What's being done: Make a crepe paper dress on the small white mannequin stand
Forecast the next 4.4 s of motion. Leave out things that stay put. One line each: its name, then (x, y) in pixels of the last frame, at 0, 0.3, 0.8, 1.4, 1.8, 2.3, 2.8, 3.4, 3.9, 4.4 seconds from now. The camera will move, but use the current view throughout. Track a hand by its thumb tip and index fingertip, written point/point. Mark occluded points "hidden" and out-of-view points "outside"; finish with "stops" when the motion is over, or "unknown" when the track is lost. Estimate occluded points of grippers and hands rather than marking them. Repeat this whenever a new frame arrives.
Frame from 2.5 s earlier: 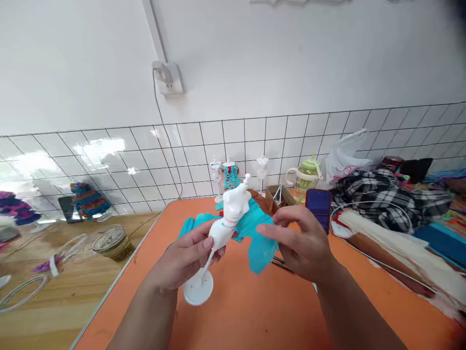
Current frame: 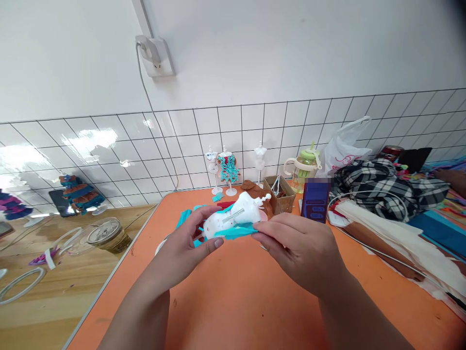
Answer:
small white mannequin stand: (217, 227) (217, 228) (215, 226) (217, 226) (224, 230) (219, 226) (221, 236) (234, 236) (234, 235) (241, 237)
turquoise crepe paper piece: (237, 230) (236, 230) (240, 219) (240, 216) (245, 213) (243, 221) (235, 214) (247, 222) stops
left hand: (219, 240)/(221, 210) (222, 242)/(221, 212) (221, 237)/(221, 213) (222, 236)/(221, 212) (226, 238)/(228, 216) (222, 237)/(220, 210) (213, 230)/(228, 231) (240, 249)/(250, 237) (244, 237)/(243, 243) (233, 241)/(256, 230)
right hand: (259, 235)/(256, 234) (260, 227)/(259, 231) (266, 221)/(268, 226) (258, 223)/(284, 210) (256, 223)/(279, 208) (264, 218)/(283, 203) (278, 205)/(281, 176) (259, 217)/(266, 179) (262, 212)/(255, 190) (264, 208)/(256, 195)

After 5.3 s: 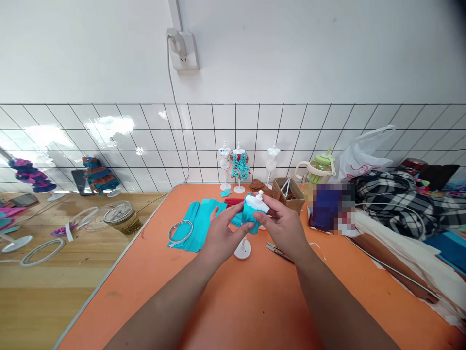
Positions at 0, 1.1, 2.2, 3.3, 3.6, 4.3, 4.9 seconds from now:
small white mannequin stand: (250, 222) (249, 228) (247, 228) (237, 240) (237, 246) (243, 232) (246, 238)
turquoise crepe paper piece: (251, 215) (251, 222) (251, 223) (237, 235) (238, 241) (248, 235) (250, 241)
left hand: (255, 223)/(250, 207) (255, 226)/(249, 212) (252, 224)/(249, 209) (241, 231)/(244, 225) (241, 235)/(237, 209) (250, 243)/(241, 211) (248, 234)/(242, 215)
right hand: (254, 213)/(255, 193) (258, 222)/(254, 194) (266, 214)/(262, 198) (254, 229)/(249, 223) (253, 228)/(248, 225) (257, 229)/(255, 225) (262, 229)/(258, 235)

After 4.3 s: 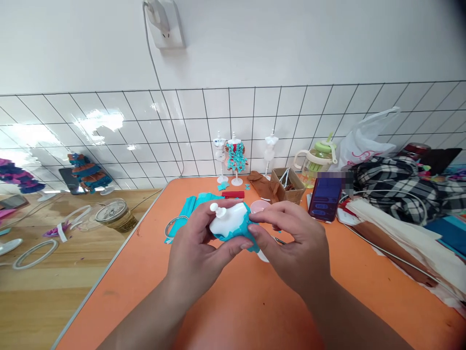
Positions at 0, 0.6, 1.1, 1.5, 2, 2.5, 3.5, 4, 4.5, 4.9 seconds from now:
small white mannequin stand: (239, 228) (242, 235) (244, 238) (241, 235) (238, 226) (240, 230) (241, 238) (239, 236) (240, 241) (232, 229)
turquoise crepe paper piece: (244, 231) (247, 238) (248, 243) (246, 240) (241, 233) (245, 238) (245, 245) (241, 239) (239, 242) (234, 228)
left hand: (247, 239)/(236, 205) (245, 230)/(238, 209) (245, 231)/(239, 210) (244, 227)/(235, 208) (239, 219)/(235, 199) (242, 223)/(235, 204) (241, 223)/(237, 215) (236, 219)/(237, 211) (237, 232)/(238, 209) (234, 223)/(234, 199)
right hand: (254, 225)/(252, 220) (260, 224)/(255, 231) (255, 224)/(251, 227) (256, 231)/(246, 228) (250, 224)/(246, 221) (253, 223)/(246, 224) (251, 227)/(245, 231) (250, 225)/(240, 227) (249, 229)/(242, 231) (244, 225)/(239, 222)

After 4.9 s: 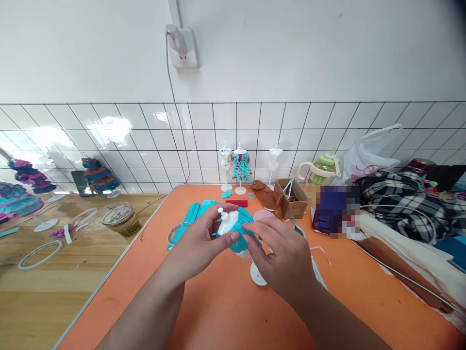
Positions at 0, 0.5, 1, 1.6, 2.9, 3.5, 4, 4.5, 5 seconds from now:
small white mannequin stand: (237, 238) (236, 241) (240, 241) (233, 241) (232, 226) (236, 223) (234, 223) stops
turquoise crepe paper piece: (240, 238) (244, 243) (246, 243) (240, 233) (241, 221) (242, 218) stops
pleated turquoise crepe paper piece: (245, 215) hidden hidden hidden hidden hidden (241, 224) (266, 298) (272, 333)
left hand: (240, 233)/(240, 209) (238, 244)/(243, 210) (243, 246)/(244, 212) (243, 242)/(236, 211) (236, 232)/(224, 195) (243, 258)/(244, 242) unknown
right hand: (250, 235)/(245, 232) (246, 239)/(242, 235) (251, 235)/(245, 240) (246, 237)/(243, 239) (236, 241)/(233, 249) (259, 233)/(249, 228) (252, 228)/(246, 226) (298, 289)/(283, 294) (301, 301)/(284, 320)

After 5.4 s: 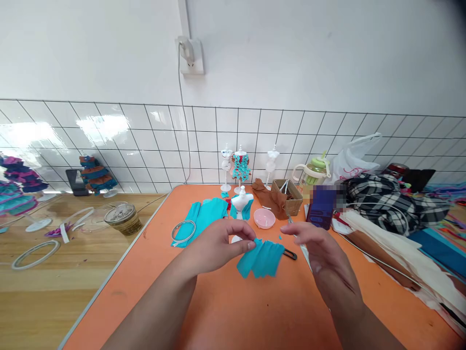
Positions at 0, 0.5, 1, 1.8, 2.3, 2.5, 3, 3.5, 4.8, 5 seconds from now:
small white mannequin stand: (240, 212) (240, 212) (240, 217) (250, 222) (250, 223) (251, 223) (252, 225) (241, 221) (233, 216) (225, 227)
turquoise crepe paper piece: (245, 209) (245, 209) (244, 210) (255, 205) (253, 205) (253, 206) (254, 207) (253, 220) (242, 210) (239, 212)
pleated turquoise crepe paper piece: (261, 259) (249, 249) (258, 257) (274, 232) (270, 219) (273, 223) (272, 224) (274, 238) (256, 262) (256, 262)
left hand: (256, 245)/(256, 245) (244, 233)/(246, 236) (249, 234)/(252, 226) (254, 240)/(249, 243) (253, 242)/(251, 243) (253, 242)/(252, 246) (254, 245)/(250, 248) (229, 227)/(229, 236) (222, 225)/(222, 224) (229, 225)/(224, 222)
right hand: (305, 258)/(287, 244) (250, 235)/(248, 224) (267, 239)/(265, 226) (279, 212)/(285, 212) (279, 203)/(286, 204) (278, 204)/(283, 199) (278, 205)/(280, 198) (265, 251)/(261, 257) (303, 233)/(308, 243) (306, 234)/(308, 241)

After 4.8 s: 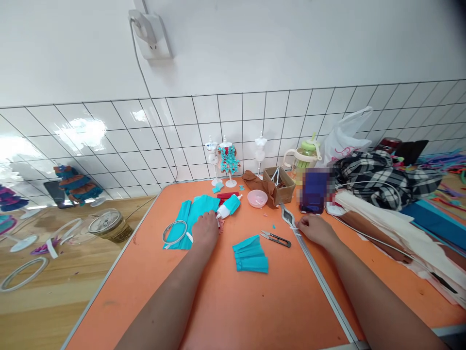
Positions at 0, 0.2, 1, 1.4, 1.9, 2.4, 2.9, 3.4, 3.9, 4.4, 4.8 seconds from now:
small white mannequin stand: (223, 212) (215, 224) stops
short white tape strip: hidden hidden (264, 237) (244, 244) (235, 233) (236, 231) (230, 224) (227, 224) (220, 221) (222, 224) (225, 223)
short white tape strip: hidden hidden hidden hidden hidden hidden (273, 235) (253, 246) (250, 241) (244, 244) (239, 247)
left hand: (213, 221)/(214, 220) (220, 221)/(215, 219) (245, 246)/(250, 234) (241, 246)/(246, 249) (236, 236)/(241, 242) (238, 239)/(242, 226) (244, 245)/(235, 218) (247, 242)/(228, 218) (241, 237)/(223, 216) (242, 236)/(230, 220) (242, 240)/(231, 218)
right hand: (297, 220)/(302, 229) (299, 221)/(302, 227) (269, 232)/(263, 226) (246, 245)/(242, 242) (251, 268)/(249, 279) unknown

